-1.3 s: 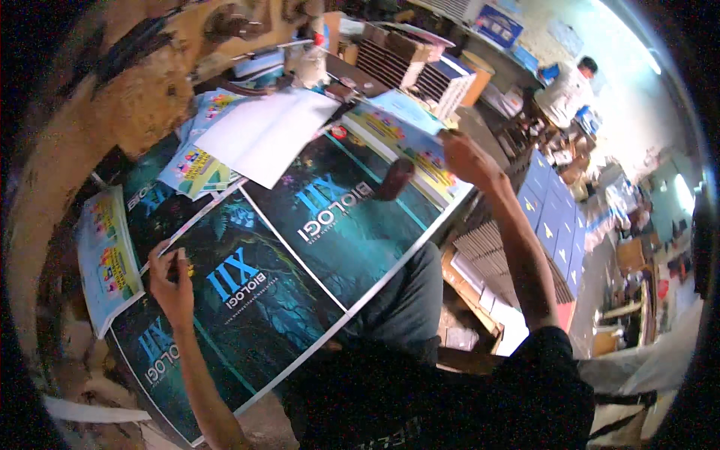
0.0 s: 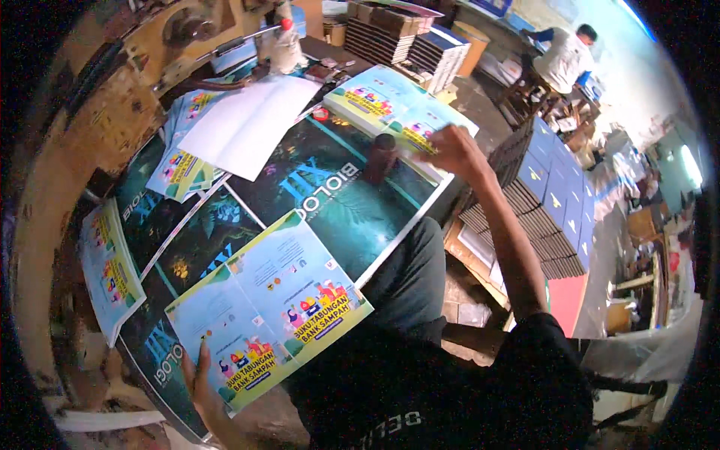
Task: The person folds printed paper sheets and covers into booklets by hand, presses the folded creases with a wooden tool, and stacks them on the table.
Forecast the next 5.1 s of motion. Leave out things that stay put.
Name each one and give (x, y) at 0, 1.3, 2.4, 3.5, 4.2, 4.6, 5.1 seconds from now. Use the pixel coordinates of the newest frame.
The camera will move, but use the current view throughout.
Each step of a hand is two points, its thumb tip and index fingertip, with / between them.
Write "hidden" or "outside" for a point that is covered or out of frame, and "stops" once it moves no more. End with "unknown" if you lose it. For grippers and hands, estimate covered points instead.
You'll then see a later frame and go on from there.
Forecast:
blue and yellow printed booklet cover sheets: (268, 309) (258, 310) (244, 301) (282, 320) stops
left hand: (202, 351)/(191, 339) (196, 348)/(186, 338) (198, 363)/(189, 362) (293, 407)/(249, 371) (255, 399)/(243, 372) (243, 392)/(226, 372) (239, 374)/(198, 362)
right hand: (420, 152)/(432, 146) (359, 335)/(331, 318) (348, 254)/(348, 244) (369, 266)/(346, 244) (382, 286)/(347, 274) (374, 288)/(343, 270) (365, 279)/(346, 262)

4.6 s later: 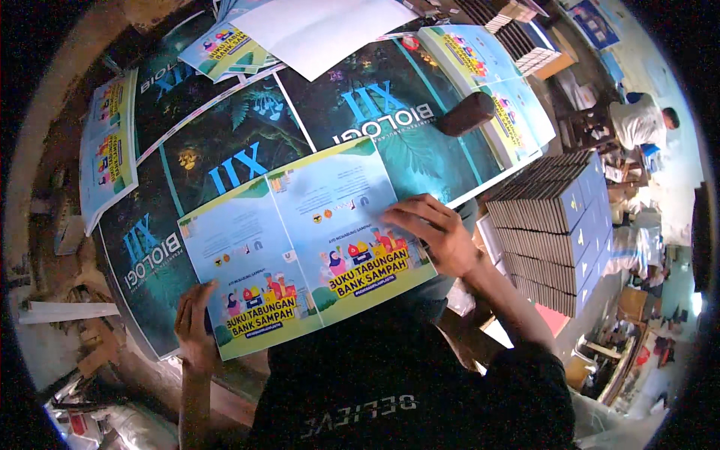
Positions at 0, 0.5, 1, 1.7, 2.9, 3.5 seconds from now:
blue and yellow printed booklet cover sheets: (298, 250) (301, 246) (285, 216) (285, 199) (280, 207) (266, 202)
dark wooden creasing block: (466, 114) (466, 114) (466, 114) (466, 114) (469, 120) (342, 219)
left hand: (221, 311)/(210, 284) (225, 290)/(182, 267) (222, 271)/(179, 242) (234, 234)/(165, 156) (290, 167)/(273, 125) (276, 168)/(255, 129)
right hand: (410, 248)/(388, 216) (409, 235)/(396, 209) (365, 212)/(395, 160) (359, 202)/(381, 143) (465, 67)/(458, 91) (300, 176)/(320, 217)

